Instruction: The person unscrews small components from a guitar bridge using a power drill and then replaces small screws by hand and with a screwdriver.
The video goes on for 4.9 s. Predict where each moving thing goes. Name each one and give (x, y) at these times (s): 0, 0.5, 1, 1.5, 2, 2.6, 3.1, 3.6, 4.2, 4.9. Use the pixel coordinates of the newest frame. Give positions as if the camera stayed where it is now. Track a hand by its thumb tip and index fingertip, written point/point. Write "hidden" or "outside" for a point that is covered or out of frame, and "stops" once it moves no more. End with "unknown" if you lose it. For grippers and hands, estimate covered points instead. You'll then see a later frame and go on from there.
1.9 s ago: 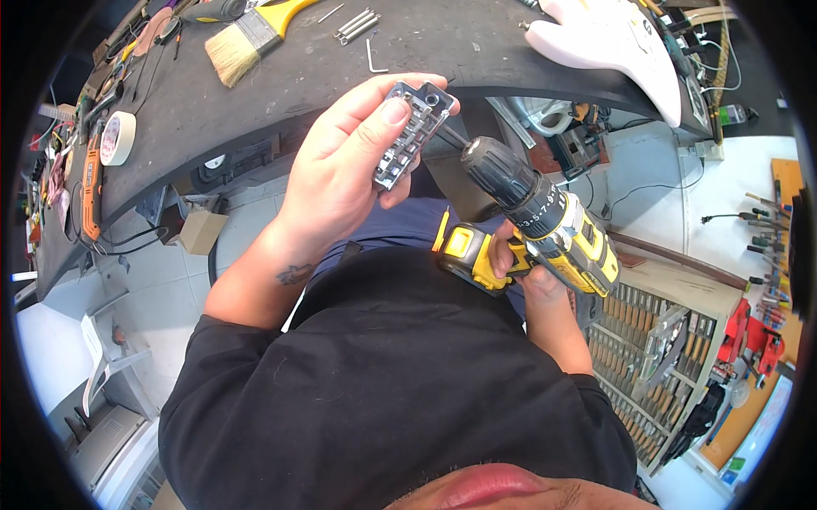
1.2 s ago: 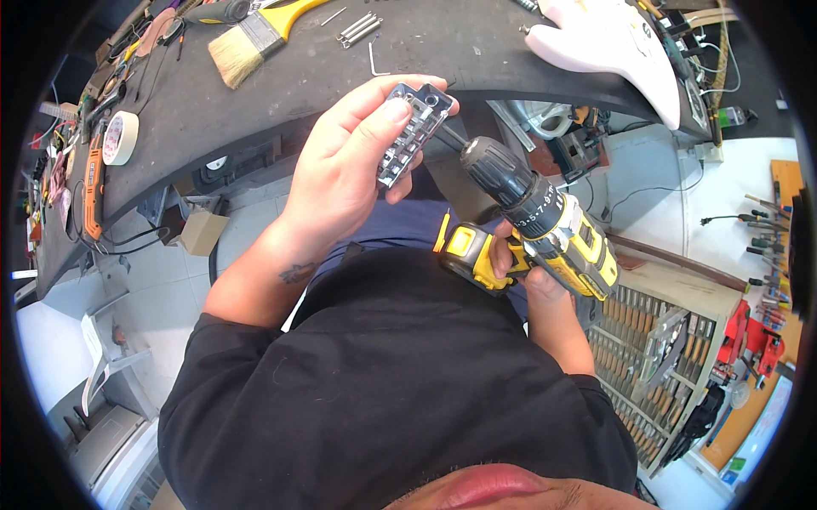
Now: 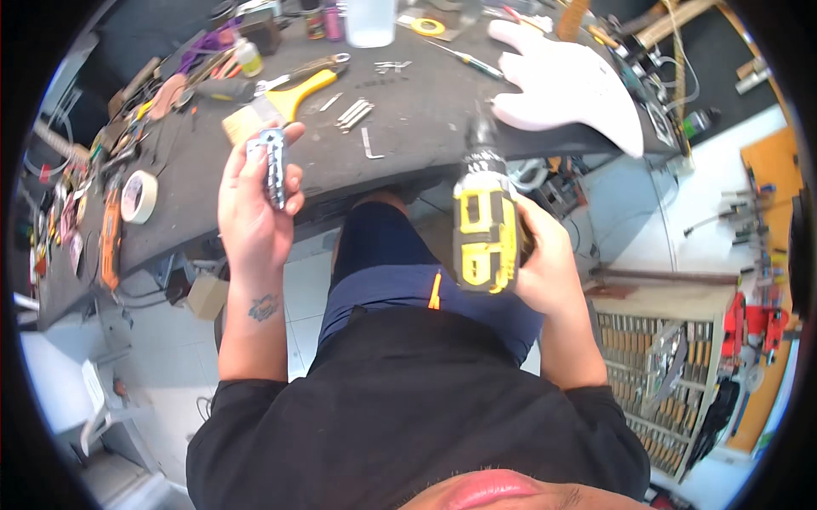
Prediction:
chrome guitar bridge: (272, 166) (147, 191) (143, 256) (207, 164) (435, 106) (440, 113) (414, 86) (350, 46) stops
yellow and black cordless drill: (485, 219) (399, 204) (153, 180) (166, 173) stops
left hand: (257, 148)/(272, 121) (122, 191)/(131, 159) (113, 251)/(127, 209) (244, 192)/(231, 112) (424, 84)/(445, 79) (426, 85)/(440, 82) (393, 53)/(416, 46) (334, 29)/(356, 20) (326, 33)/(351, 26) (332, 36)/(355, 26)
right hand: (484, 259)/(500, 197) (436, 226)/(411, 158) (178, 185)/(180, 171) (359, 163)/(353, 134) (494, 312)/(488, 316) (483, 309)/(479, 314) (504, 307)/(501, 313) (454, 108)/(457, 107) (425, 81)/(418, 74) (422, 82)/(427, 78)

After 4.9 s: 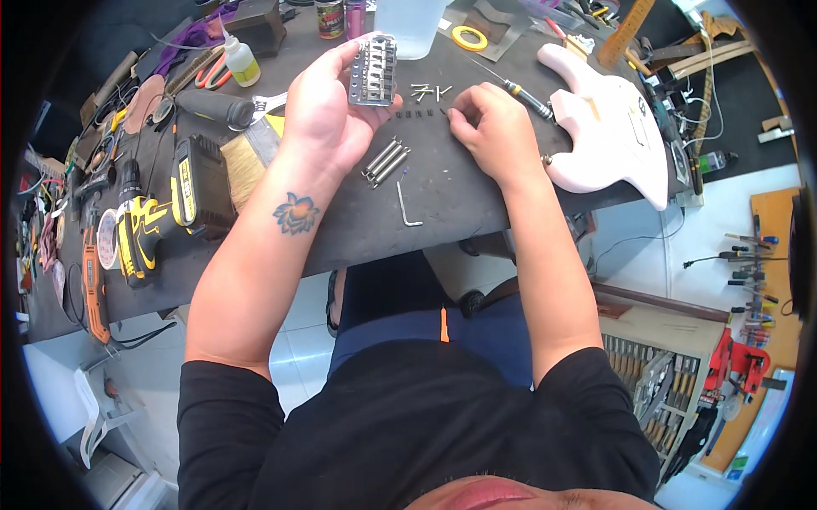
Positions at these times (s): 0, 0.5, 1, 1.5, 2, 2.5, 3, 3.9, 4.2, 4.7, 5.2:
chrome guitar bridge: (374, 70) (401, 80) (422, 80) (427, 82) (428, 84) (429, 86) (432, 88) (438, 90) (438, 90) (437, 90) (402, 63)
left hand: (352, 50)/(383, 38) (381, 60)/(402, 42) (416, 67)/(412, 41) (425, 75)/(416, 42) (429, 78)/(421, 44) (428, 78)/(421, 44) (428, 80)/(428, 47) (432, 80)/(429, 47) (431, 80)/(429, 46) (437, 78)/(426, 43) (396, 44)/(386, 16)
right hand: (457, 115)/(463, 110) (468, 96)/(471, 93) (442, 78)/(438, 76) (436, 82)/(438, 79) (437, 88)/(440, 83) (438, 83)/(441, 85) (448, 86)/(450, 85) (453, 83)/(452, 93) (453, 80)/(450, 92) (453, 84)/(454, 89) (458, 99)/(457, 92)

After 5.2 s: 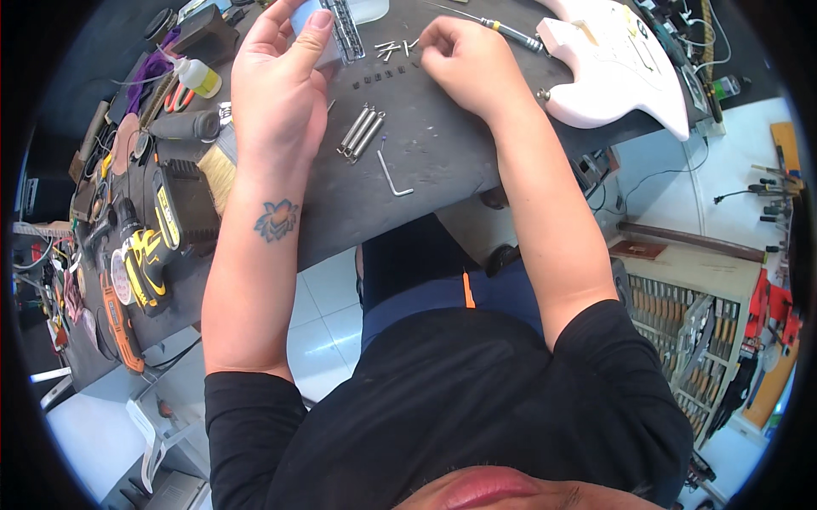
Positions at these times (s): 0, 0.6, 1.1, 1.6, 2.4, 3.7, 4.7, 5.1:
chrome guitar bridge: (343, 28) (367, 33) (381, 38) (383, 42) (383, 42) (387, 47) stops
left hand: (326, 11)/outside (346, 15)/outside (373, 21)/outside (378, 28)/outside (374, 22)/outside (379, 23)/outside stops
right hand: (427, 50)/(426, 42) (409, 32)/(409, 31) (395, 37)/(398, 39) (397, 36)/(398, 45) (392, 39)/(395, 38) (394, 40)/(400, 46) (399, 41)/(404, 50) (393, 46)/(401, 47)

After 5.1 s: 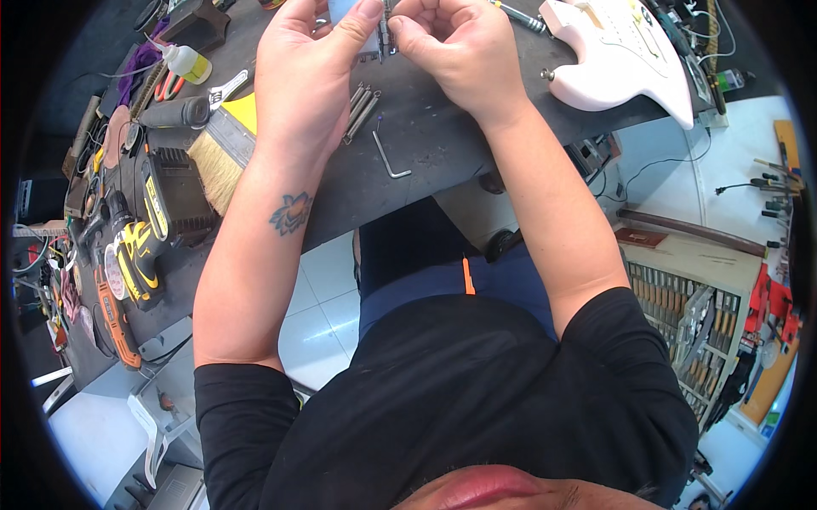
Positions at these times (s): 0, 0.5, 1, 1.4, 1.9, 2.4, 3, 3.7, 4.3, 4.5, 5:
chrome guitar bridge: (382, 25) (378, 25) (384, 28) (386, 33) (390, 30) (390, 27) (389, 22) (365, 16) (359, 14) (368, 17) (374, 22)
left hand: (376, 0)/outside (373, 0)/outside (376, 2)/outside (383, 3)/outside (383, 0)/outside (386, 3)/outside (386, 2)/outside outside outside outside outside
right hand: (390, 22)/(398, 23) (393, 21)/(401, 27) (402, 12)/(405, 30) (398, 16)/(403, 30) (405, 10)/(405, 28) (402, 12)/(404, 26) (402, 16)/(407, 29) (424, 4)/(424, 17) (410, 23)/(413, 26) (389, 15)/(392, 12) (386, 16)/(387, 22)

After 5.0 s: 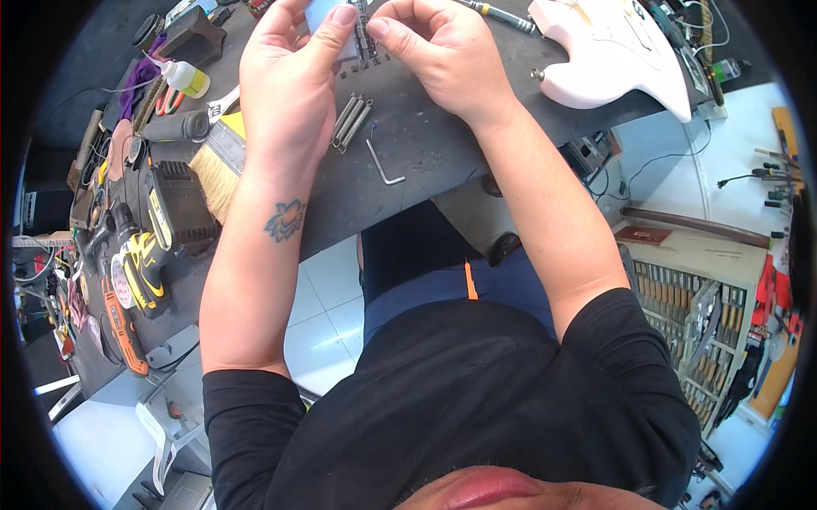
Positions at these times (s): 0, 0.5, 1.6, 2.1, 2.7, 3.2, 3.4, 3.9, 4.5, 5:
left hand: (345, 7)/outside (352, 7)/outside (358, 9)/outside (360, 9)/outside (366, 11)/outside (361, 9)/outside (365, 9)/outside (363, 10)/outside (369, 12)/outside (369, 17)/outside
right hand: (372, 26)/(374, 32) (372, 23)/(380, 31) (383, 26)/(389, 38) (383, 22)/(391, 39) (385, 25)/(389, 38) (379, 26)/(388, 42) (381, 27)/(393, 40) (381, 29)/(390, 44) (385, 30)/(389, 44) (384, 36)/(385, 38)

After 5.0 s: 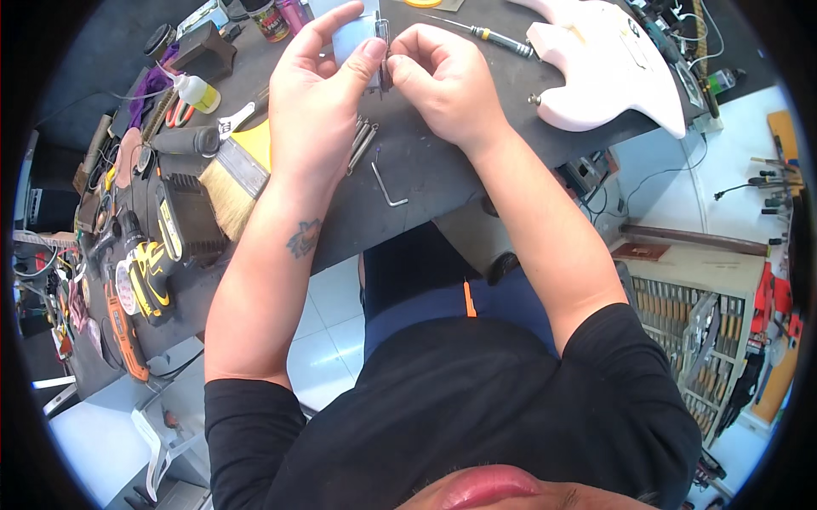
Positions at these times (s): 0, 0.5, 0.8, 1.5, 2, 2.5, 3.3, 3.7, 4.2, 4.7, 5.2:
chrome guitar bridge: (379, 54) (379, 53) (378, 52) (380, 54) (334, 47) (339, 46) (361, 46) (367, 49) (369, 51) stops
small silver screw: hidden hidden hidden hidden hidden (387, 60) (382, 47) (380, 40) hidden hidden hidden
left hand: (377, 44)/(360, 11) (381, 44)/(359, 9) (379, 46)/(358, 12) (380, 46)/(358, 13) (322, 26)/(306, 2) (315, 31)/(309, 9) (353, 32)/(333, 4) (358, 31)/(339, 5) (365, 37)/(347, 9) stops
right hand: (390, 63)/(391, 64) (394, 59)/(396, 65) (389, 65)/(392, 73) (387, 61)/(395, 64) (398, 66)/(397, 62) (385, 57)/(383, 53) (377, 53)/(376, 56) (378, 51)/(380, 59) (381, 59)/(385, 69) stops

